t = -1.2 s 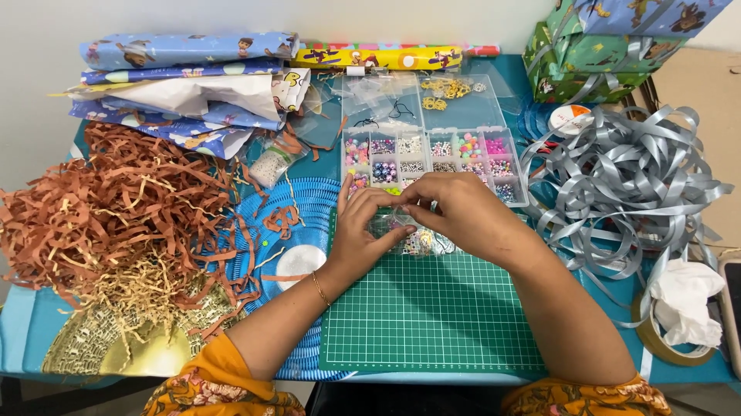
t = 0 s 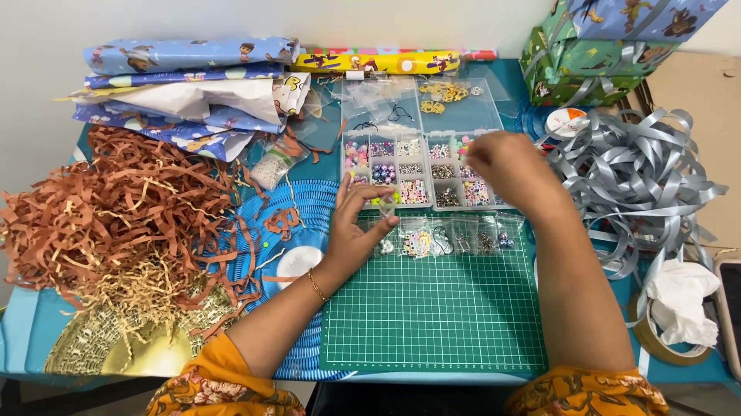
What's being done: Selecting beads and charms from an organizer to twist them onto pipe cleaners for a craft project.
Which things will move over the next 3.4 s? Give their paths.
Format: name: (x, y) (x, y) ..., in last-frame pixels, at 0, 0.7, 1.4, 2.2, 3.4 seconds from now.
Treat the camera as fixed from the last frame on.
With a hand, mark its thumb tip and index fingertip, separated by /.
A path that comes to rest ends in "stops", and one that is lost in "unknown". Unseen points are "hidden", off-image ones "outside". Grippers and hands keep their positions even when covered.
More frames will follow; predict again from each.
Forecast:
small pink beads: hidden (390, 203) (391, 222) (391, 222) hidden
small pink beads: hidden hidden hidden (453, 164) (401, 207)
left hand: (401, 217)/(391, 191) (402, 218)/(390, 194) (416, 230)/(403, 198) stops
right hand: (477, 165)/(471, 159) (397, 202)/(383, 197) (505, 167)/(507, 167) (464, 172)/(456, 163) (405, 212)/(398, 204)

